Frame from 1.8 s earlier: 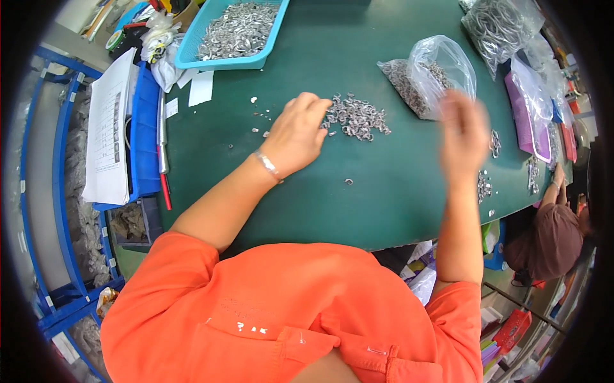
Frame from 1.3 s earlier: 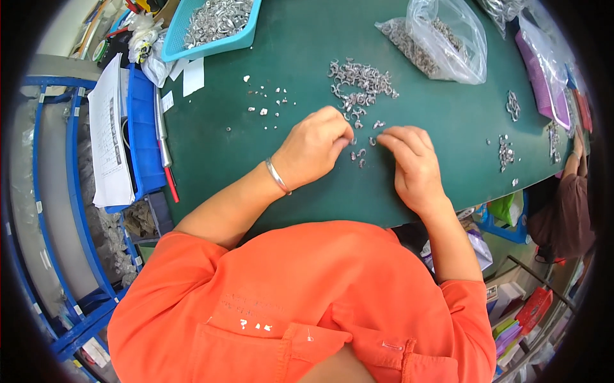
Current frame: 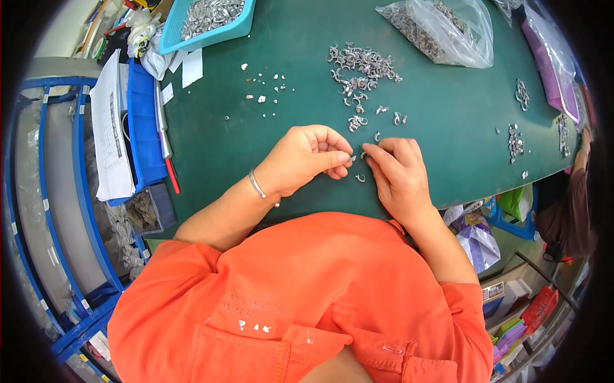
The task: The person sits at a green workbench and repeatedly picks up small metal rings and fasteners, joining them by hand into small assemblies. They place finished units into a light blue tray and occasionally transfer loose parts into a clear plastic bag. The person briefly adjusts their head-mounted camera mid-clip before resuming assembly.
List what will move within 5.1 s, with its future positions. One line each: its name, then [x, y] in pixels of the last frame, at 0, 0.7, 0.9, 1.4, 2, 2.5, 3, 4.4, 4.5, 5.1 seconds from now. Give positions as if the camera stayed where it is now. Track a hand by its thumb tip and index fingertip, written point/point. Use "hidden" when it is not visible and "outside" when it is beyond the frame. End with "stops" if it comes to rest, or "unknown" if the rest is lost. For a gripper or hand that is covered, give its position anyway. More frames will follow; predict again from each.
small metal C-shaped ring: [353, 158] [354, 175] [349, 173] [349, 173] [349, 173] [349, 173] [349, 173] hidden hidden hidden
small metal C-shaped ring: [364, 155] [362, 175] [362, 175] [362, 175] [362, 175] [362, 175] [362, 175] hidden hidden hidden
small metal C-shaped ring: [377, 137] [374, 148] [363, 171] [359, 169] [359, 169] [359, 169] hidden hidden hidden hidden
left hand: [347, 153]/[349, 149] [348, 177]/[349, 170] [345, 150]/[348, 136] [345, 133]/[344, 126] [344, 137]/[352, 129] [338, 124]/[345, 122] [337, 122]/[340, 113] [347, 145]/[348, 142] [348, 145]/[349, 142] [354, 146]/[363, 125]
right hand: [374, 162]/[371, 153] [378, 152]/[378, 145] [371, 162]/[368, 154] [380, 158]/[376, 151] [378, 139]/[382, 134] [386, 165]/[384, 159] [374, 156]/[372, 151] [371, 132]/[367, 126] [368, 121]/[364, 117] [379, 131]/[378, 126]

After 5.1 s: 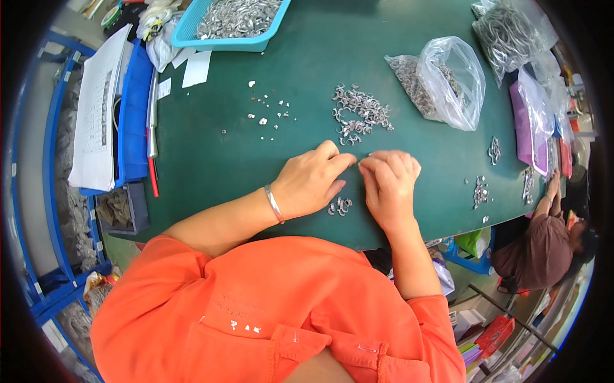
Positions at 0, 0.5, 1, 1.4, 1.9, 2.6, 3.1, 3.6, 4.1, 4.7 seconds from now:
left hand: [338, 180]/[350, 163] [333, 182]/[337, 178] [340, 187]/[344, 183] [340, 184]/[349, 170] [337, 193]/[348, 178] [338, 195]/[340, 188] [338, 191]/[339, 187] [337, 191]/[337, 187] [321, 175]/[321, 174] [326, 156]/[329, 154]
right hand: [363, 171]/[364, 167] [371, 165]/[374, 162] [380, 172]/[384, 170] [361, 193]/[365, 185] [376, 179]/[377, 168] [385, 168]/[380, 157] [369, 189]/[365, 181] [436, 236]/[435, 232] [370, 313]/[365, 310] [370, 321]/[372, 302]

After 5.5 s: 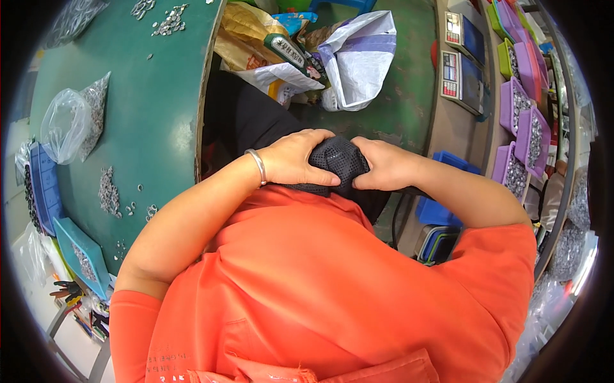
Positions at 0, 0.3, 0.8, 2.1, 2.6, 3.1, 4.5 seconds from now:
left hand: [331, 182]/[333, 138] [333, 183]/[333, 143] [314, 202]/[328, 159] [285, 203]/[304, 164] [291, 196]/[307, 152] [296, 194]/[311, 148] [297, 196]/[313, 151]
right hand: [358, 184]/[353, 155] [359, 192]/[352, 153] [427, 129]/[418, 129] [358, 233]/[356, 181] [351, 213]/[352, 173] [376, 215]/[382, 210] [358, 252]/[361, 241]

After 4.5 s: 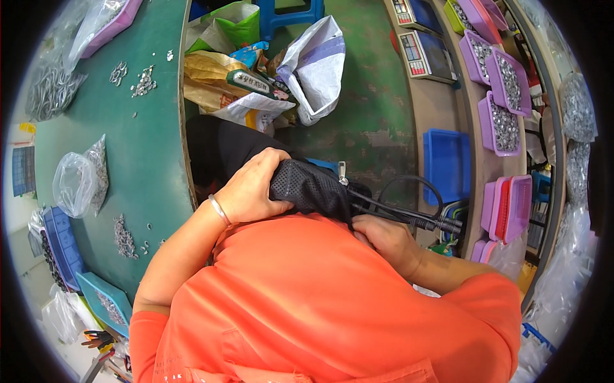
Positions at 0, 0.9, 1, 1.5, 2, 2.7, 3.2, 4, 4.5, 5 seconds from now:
left hand: [286, 205]/[288, 161] [313, 202]/[346, 170] [313, 200]/[338, 171] [312, 198]/[331, 169] [315, 211]/[327, 192] [293, 216]/[283, 157] [303, 203]/[307, 160] [298, 193]/[295, 145] [293, 204]/[299, 175] [310, 197]/[311, 179]
right hand: [356, 242]/[355, 230] [347, 257]/[337, 238] [347, 257]/[338, 239] [346, 254]/[336, 239] [332, 172]/[328, 192] [325, 169]/[315, 191] [335, 168]/[327, 168] [366, 212]/[381, 210] [386, 225]/[392, 225] [361, 150]/[369, 169]

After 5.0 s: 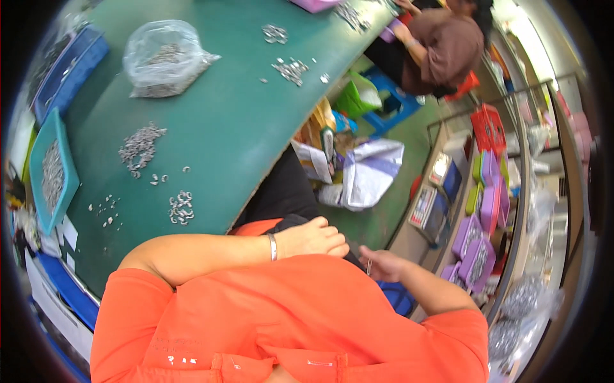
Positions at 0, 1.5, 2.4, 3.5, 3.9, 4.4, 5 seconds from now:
small metal C-shaped ring: [186, 169] [186, 169] hidden [182, 187] [186, 174] stops
left hand: [329, 258]/[339, 247] [324, 231]/[333, 221] [343, 229]/[344, 220] [159, 215]/[157, 212] [157, 215]/[155, 211] [154, 223]/[152, 218] [159, 218]/[157, 215]
right hand: [361, 250]/[353, 265] [327, 238]/[325, 249] [345, 244]/[347, 247] [188, 181]/[183, 181] [195, 168]/[189, 167] [376, 193]/[372, 195] [366, 237]/[353, 235]

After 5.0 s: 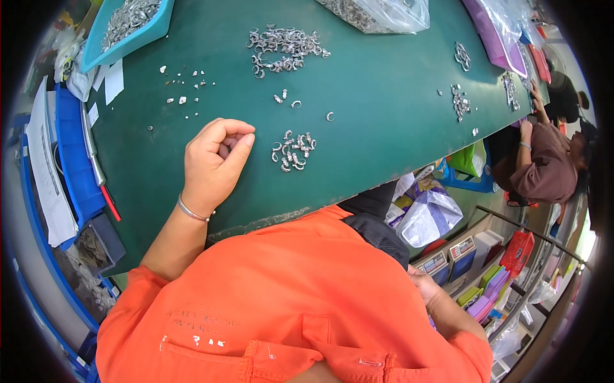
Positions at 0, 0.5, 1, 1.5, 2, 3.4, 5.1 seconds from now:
left hand: [249, 137]/[249, 132] [246, 139]/[245, 134] [233, 136]/[234, 133] [234, 135]/[234, 134] [229, 130]/[229, 127] [276, 93]/[278, 87] [225, 138]/[226, 131]
right hand: [400, 274]/[388, 262] [402, 265]/[388, 262] [370, 254]/[355, 263] [364, 253]/[350, 260] [359, 251]/[348, 256] [357, 281]/[382, 259] [366, 195]/[374, 185]

